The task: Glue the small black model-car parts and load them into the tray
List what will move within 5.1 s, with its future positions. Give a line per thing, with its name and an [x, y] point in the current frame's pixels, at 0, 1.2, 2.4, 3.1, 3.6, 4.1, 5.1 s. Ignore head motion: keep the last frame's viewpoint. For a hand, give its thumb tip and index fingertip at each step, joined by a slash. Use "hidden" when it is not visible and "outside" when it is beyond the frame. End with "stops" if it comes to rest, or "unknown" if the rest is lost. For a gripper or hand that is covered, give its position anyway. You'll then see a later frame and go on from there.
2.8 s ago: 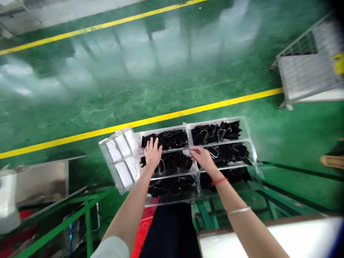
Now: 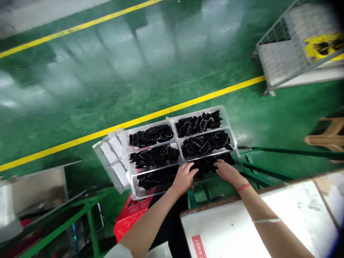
left hand: [189, 174]/[195, 170] [137, 156]/[140, 157] [150, 146]/[145, 139] [198, 135]/[194, 124] [221, 146]/[227, 141] [219, 151]/[223, 150] outside
right hand: [214, 167]/[213, 165] [222, 185]/[217, 178] [223, 196]/[218, 188] [217, 238]/[208, 227] unknown

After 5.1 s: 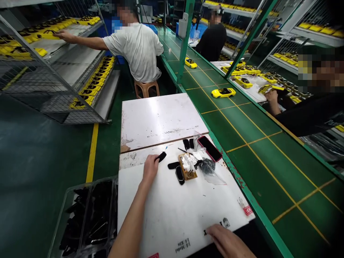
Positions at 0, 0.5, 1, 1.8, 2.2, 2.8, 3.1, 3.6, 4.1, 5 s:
brown cardboard pad with white wad: [188, 166] [188, 166] [188, 166] [188, 166] [185, 166] [188, 175] stops
clear zip bag with red seal: [198, 141] [198, 141] [198, 141] [198, 141] [198, 141] [198, 141] [198, 141] [196, 139] [179, 149] [153, 211]
black oval model-car part: [162, 156] [172, 167] [172, 167] [172, 167] [179, 172] [170, 173] [170, 171] stops
black silver-edged model-car parts: [180, 175] [180, 175] [180, 175] [180, 175] [179, 174] [166, 171] [163, 165] hidden hidden [162, 174]
small black silver-rimmed part: hidden hidden [87, 241] [166, 172] hidden hidden hidden hidden hidden hidden
left hand: [158, 160]/[159, 158] outside [86, 244]/[86, 245] [175, 186]/[167, 168] [180, 178]/[177, 164] [168, 176]/[165, 162] [163, 171]/[166, 162] [162, 171]/[165, 167] [174, 149]/[173, 150] [143, 229]/[141, 225]
right hand: [216, 241]/[206, 232] [195, 250]/[190, 244] [185, 250]/[183, 247] [193, 187]/[197, 179] [185, 178]/[191, 168] [194, 194]/[194, 181] [207, 147]/[205, 146] [195, 143]/[195, 142] [197, 162]/[187, 160] [177, 188]/[176, 189]

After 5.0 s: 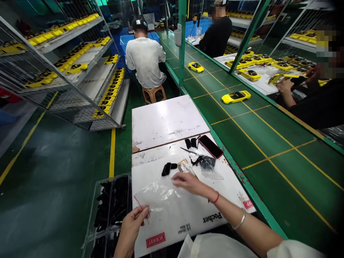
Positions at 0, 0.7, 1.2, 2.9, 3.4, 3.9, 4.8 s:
clear zip bag with red seal: [157, 196] [142, 192] [146, 203] hidden hidden [164, 191] hidden
left hand: [149, 208]/[149, 206] [146, 208]/[143, 208] [150, 217]/[146, 216] unknown
right hand: [175, 180]/[175, 180] [207, 157]/[204, 157] [186, 150]/[189, 149] [192, 171]/[189, 166] unknown

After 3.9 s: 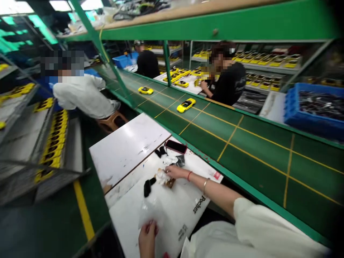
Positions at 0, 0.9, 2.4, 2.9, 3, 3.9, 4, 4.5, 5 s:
clear zip bag with red seal: [150, 212] hidden [145, 202] [145, 202] [145, 202] [146, 205] [153, 212] [142, 226] [134, 223]
black oval model-car part: [153, 181] [153, 181] [153, 181] [153, 181] [153, 181] [153, 181] [153, 181] [153, 181] [148, 191]
right hand: [163, 176]/[164, 175] [168, 166]/[170, 168] [169, 168]/[168, 170] [165, 171]/[164, 170] [164, 171]/[164, 170] [185, 176]/[185, 175] [181, 188]/[180, 188] [146, 191]/[140, 188] [145, 193]/[145, 189]

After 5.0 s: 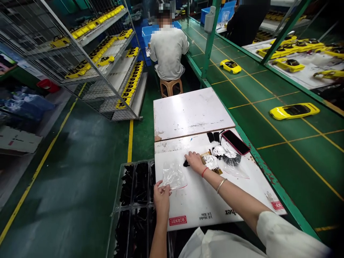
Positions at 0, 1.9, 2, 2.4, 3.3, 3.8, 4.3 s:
clear zip bag with red seal: [174, 176] hidden hidden [191, 180] [194, 170] [190, 161] [193, 155]
black oval model-car part: [188, 161] [198, 174] [199, 174] [197, 177] [195, 167] [188, 159] hidden
black silver-edged model-car parts: [186, 163] [189, 173] [198, 184] [205, 190] [193, 168] [184, 164] hidden
right hand: [186, 161]/[187, 158] [197, 176]/[194, 174] [197, 177]/[194, 175] [198, 185]/[193, 174] [204, 165]/[197, 161] [209, 136]/[213, 133] [209, 136]/[211, 133]

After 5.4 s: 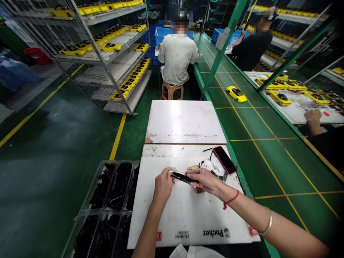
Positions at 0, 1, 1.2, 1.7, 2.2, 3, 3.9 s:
clear zip bag with red seal: [177, 176] [183, 180] [181, 180] [175, 172] [178, 169] [175, 170] [175, 171]
small stack of black parts: [184, 178] [185, 178] [182, 180] [173, 171] [177, 169] stops
small stack of black parts: hidden hidden hidden hidden [208, 147] [175, 168] [178, 169]
crumpled white rag: [211, 166] [211, 166] [211, 166] [211, 166] [211, 166] hidden [214, 152]
left hand: [170, 172]/[174, 170] [175, 177]/[177, 176] [175, 175]/[176, 175] [169, 168]/[167, 169] [172, 164]/[169, 167] [171, 164]/[168, 167] [171, 168]/[167, 170]
right hand: [186, 175]/[187, 175] [184, 173]/[184, 179] [189, 176]/[185, 171] [210, 154]/[207, 151] [208, 151]/[208, 151] [187, 165]/[183, 160] [214, 158]/[211, 153]

